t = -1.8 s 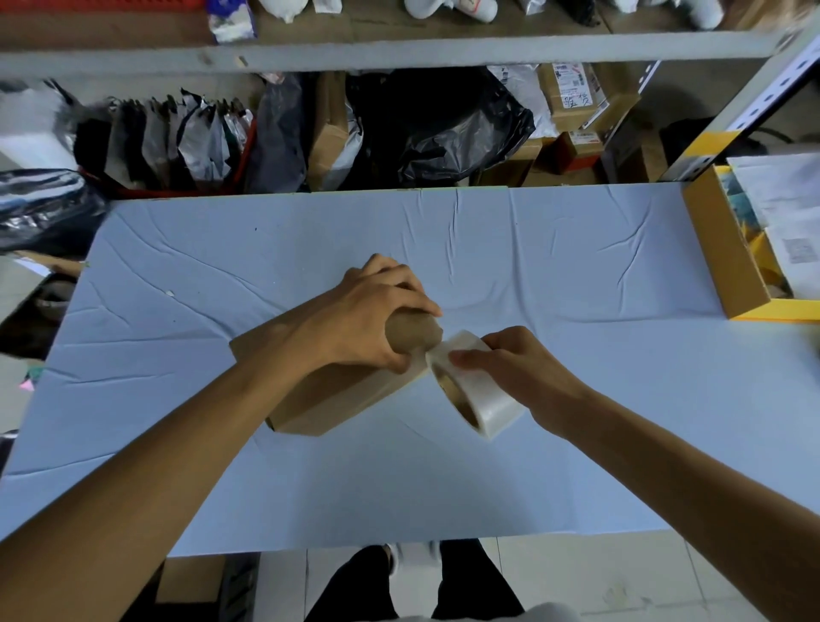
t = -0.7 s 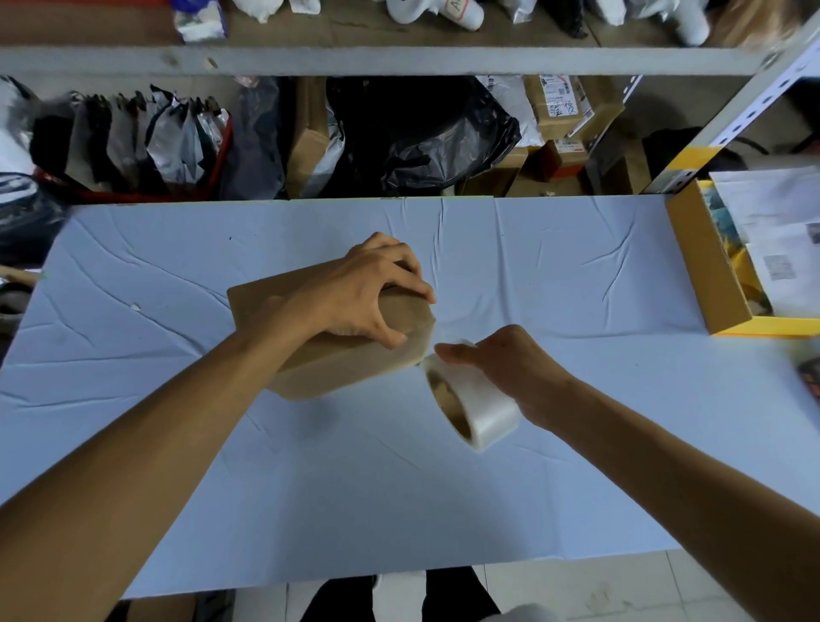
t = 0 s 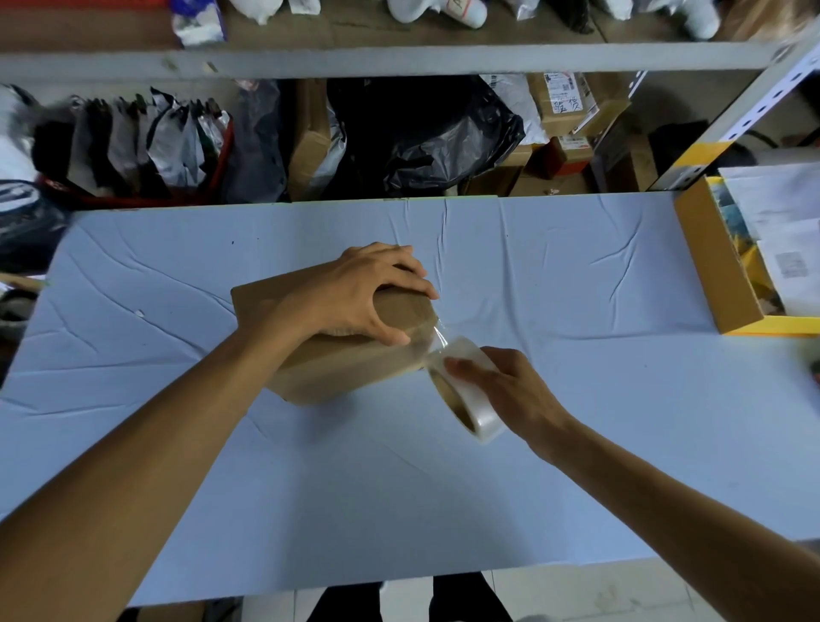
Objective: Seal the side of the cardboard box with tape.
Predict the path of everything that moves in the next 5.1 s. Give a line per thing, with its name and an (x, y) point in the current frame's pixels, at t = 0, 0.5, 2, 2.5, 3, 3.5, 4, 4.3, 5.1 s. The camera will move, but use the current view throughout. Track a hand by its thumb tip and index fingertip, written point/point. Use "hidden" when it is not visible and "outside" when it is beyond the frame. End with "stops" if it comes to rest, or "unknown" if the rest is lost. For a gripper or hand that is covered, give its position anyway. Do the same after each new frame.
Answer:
roll of clear packing tape: (470, 390) (482, 398) (474, 410) (477, 408) (479, 408) (483, 403) (482, 419) stops
small blue-handled knife: hidden hidden (226, 399) (216, 378) (207, 360) (295, 369) (417, 351) (417, 355) (425, 344)
left hand: (413, 335)/(440, 290) (415, 338)/(438, 293) (230, 256)/(245, 245) (242, 382)/(234, 380) (215, 359)/(208, 364) (333, 341)/(326, 354) (426, 343)/(416, 348) (420, 347)/(411, 352) (421, 336)/(411, 342)
right hand: (447, 357)/(466, 389) (445, 350)/(474, 372) (437, 349)/(465, 364) (438, 347)/(467, 363) (444, 344)/(466, 363) (451, 338)/(473, 354) (456, 361)/(478, 384) (456, 356)/(480, 377) (454, 357)/(450, 355)

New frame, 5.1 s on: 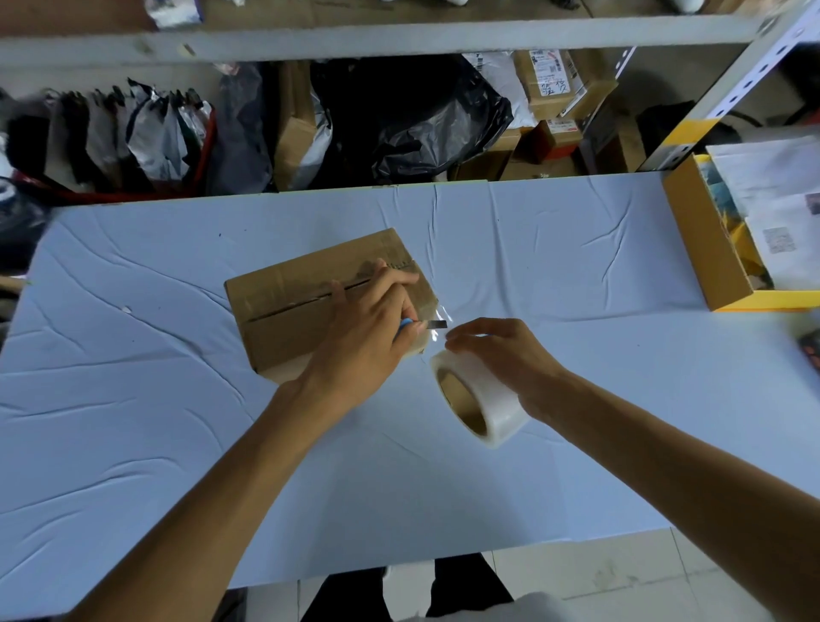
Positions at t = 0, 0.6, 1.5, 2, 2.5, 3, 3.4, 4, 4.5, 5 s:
roll of clear packing tape: (479, 395) (486, 397) (489, 402) (488, 397) (486, 392) (476, 398) (503, 392) (506, 400) (516, 384) (529, 376)
left hand: (415, 319)/(405, 326) (423, 323)/(412, 330) (423, 315)/(413, 322) (418, 312)/(410, 315) (432, 310)/(421, 314) (431, 310)/(416, 314) (436, 310)/(419, 318) (432, 309)/(421, 310) (437, 317)/(425, 315) (438, 309)/(422, 320)
right hand: (449, 339)/(444, 338) (449, 330)/(451, 343) (459, 341)/(455, 348) (460, 334)/(454, 342) (461, 327)/(452, 335) (445, 334)/(442, 347) (456, 336)/(456, 347) (465, 348)/(459, 357) (482, 344)/(474, 348) (481, 334)/(474, 337)

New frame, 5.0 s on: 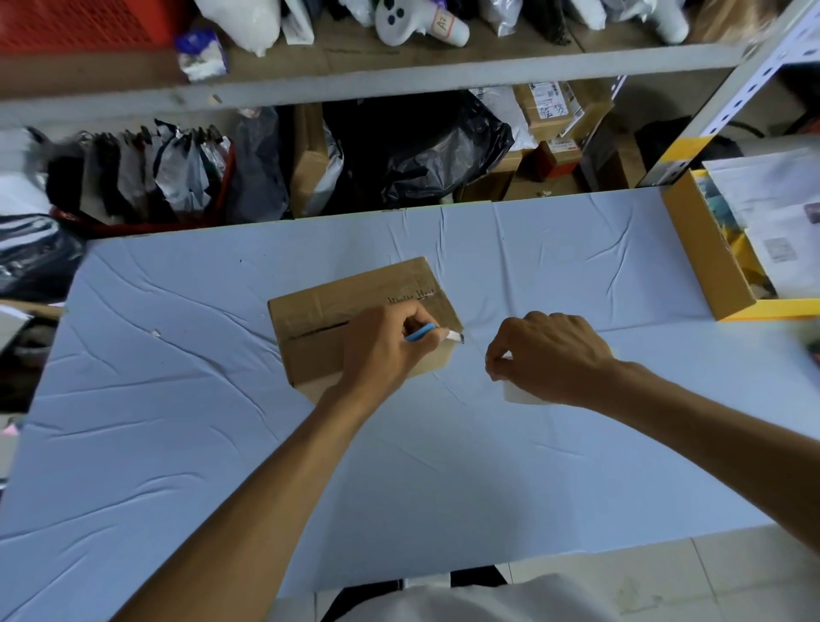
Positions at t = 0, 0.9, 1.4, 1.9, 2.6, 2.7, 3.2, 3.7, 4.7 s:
roll of clear packing tape: (536, 387) (515, 409) (518, 425) (505, 400) (499, 378) (499, 379) (492, 373) (489, 377) (496, 363)
small blue-handled knife: (432, 332) (438, 337) (436, 317) (444, 332) (439, 326) (440, 324) (439, 324) (438, 324) (434, 309)
left hand: (448, 326)/(433, 336) (455, 332)/(443, 337) (447, 318)/(437, 324) (464, 332)/(450, 337) (453, 326)/(448, 330) (454, 326)/(449, 331) (454, 323)/(447, 329) (453, 322)/(447, 329) (462, 310)/(445, 318)
right hand: (489, 349)/(482, 351) (477, 356)/(463, 374) (476, 365)/(464, 379) (483, 363)/(483, 364) (498, 344)/(505, 354) (497, 346)/(508, 356) (492, 347)/(481, 333) (491, 350)/(487, 347) (482, 354)/(495, 346)

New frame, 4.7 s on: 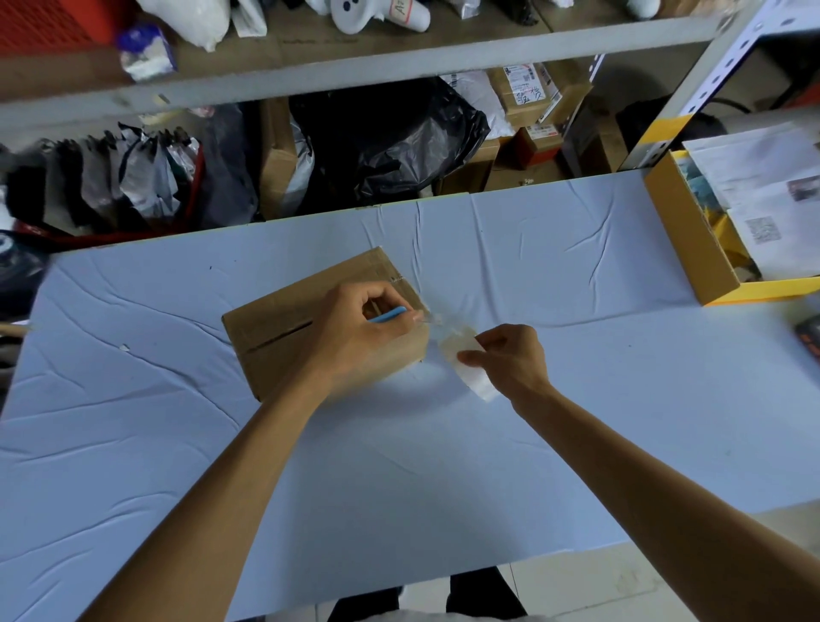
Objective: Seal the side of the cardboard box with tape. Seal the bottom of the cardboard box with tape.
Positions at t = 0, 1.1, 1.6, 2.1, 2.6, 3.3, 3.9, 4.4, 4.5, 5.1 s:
brown cardboard box: (324, 326) (325, 336) (325, 335) (325, 335) (325, 335) (319, 338) (305, 330) stops
roll of clear packing tape: (471, 364) (469, 375) stops
small blue-handled knife: (398, 313) (348, 313) (285, 298) (402, 428) (402, 429) (389, 432) stops
left hand: (427, 313)/(411, 321) (369, 304)/(358, 310) (291, 286)/(283, 300) (416, 444)/(396, 429) (409, 436)/(392, 423) (399, 319)/(392, 262) (383, 329)/(381, 259) (383, 336)/(362, 240) (385, 334)/(377, 245) (382, 329)/(380, 247)
right hand: (457, 355)/(471, 345) (456, 410)/(458, 383) (422, 289)/(430, 295) (407, 297)/(415, 304) (413, 300)/(417, 305) (418, 316)/(421, 304) (398, 312)/(411, 300) (388, 298)/(397, 298) (391, 296)/(397, 299) (397, 317)/(411, 302)

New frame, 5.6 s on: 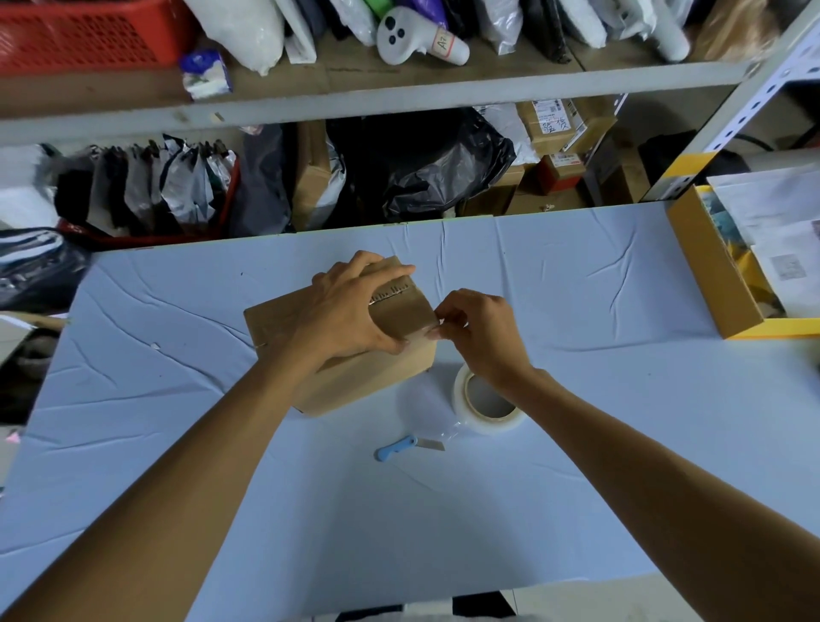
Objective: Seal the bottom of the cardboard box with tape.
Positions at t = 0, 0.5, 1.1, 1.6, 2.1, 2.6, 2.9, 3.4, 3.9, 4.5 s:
brown cardboard box: (341, 337) (339, 335) (332, 352) (309, 341) (316, 350) (323, 367) (329, 373) (324, 373) stops
roll of clear packing tape: (488, 398) (488, 398) (488, 398) (488, 398) (488, 398) (488, 398) (488, 398) (490, 394) (476, 314) (460, 287)
left hand: (408, 344)/(410, 264) (415, 336)/(407, 256) (374, 268)/(299, 238) (334, 249)/(315, 290) (374, 287)/(366, 274) (377, 306)/(370, 301) (373, 307)/(364, 306) (375, 304)/(382, 287) (432, 263)/(422, 247) (433, 254)/(432, 244)
right hand: (433, 330)/(437, 325) (443, 312)/(449, 322) (350, 353)/(364, 327) (364, 369)/(409, 331) (394, 332)/(387, 326) (387, 352)/(393, 339) (388, 351)/(400, 346) (485, 445)/(481, 408) (459, 328)/(462, 305) (446, 293)/(448, 288)

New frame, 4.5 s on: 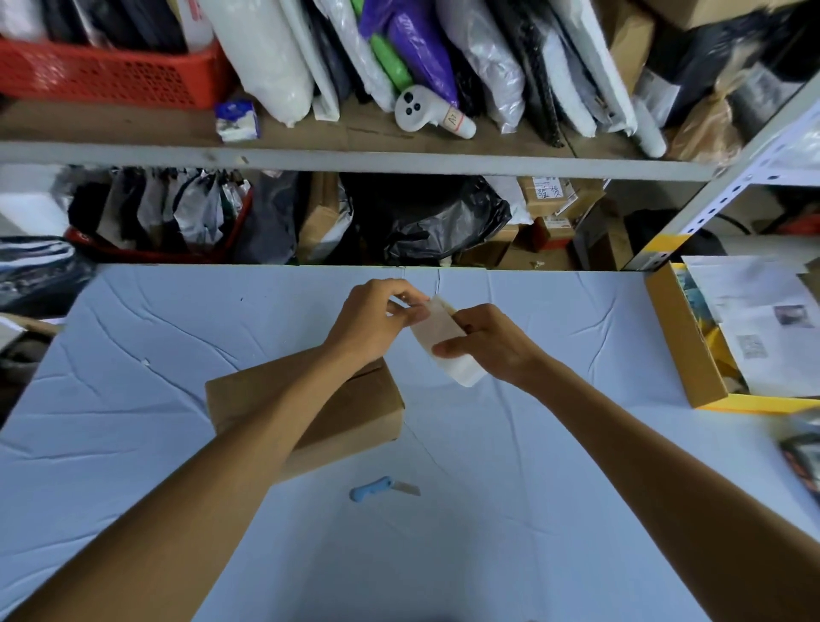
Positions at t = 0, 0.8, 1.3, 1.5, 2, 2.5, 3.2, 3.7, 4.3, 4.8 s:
roll of clear packing tape: (448, 342) (442, 347) (439, 349) (441, 350) (435, 351) (432, 363) (459, 396) (483, 439) (445, 473) (437, 473)
left hand: (426, 308)/(427, 298) (417, 309)/(405, 304) (417, 306)/(407, 303) (419, 316)/(412, 312) (390, 308)/(394, 309) (386, 281)/(377, 287) (373, 277)/(366, 285) (359, 272)/(366, 278) (355, 304)/(361, 308) (359, 319)/(360, 321)
right hand: (435, 345)/(438, 339) (425, 341)/(433, 337) (420, 341)/(425, 339) (422, 341)/(428, 339) (408, 326)/(422, 327) (407, 341)/(429, 354) (426, 355)/(447, 374) (431, 373)/(464, 389) (407, 401)/(436, 422) (403, 405)/(434, 425)

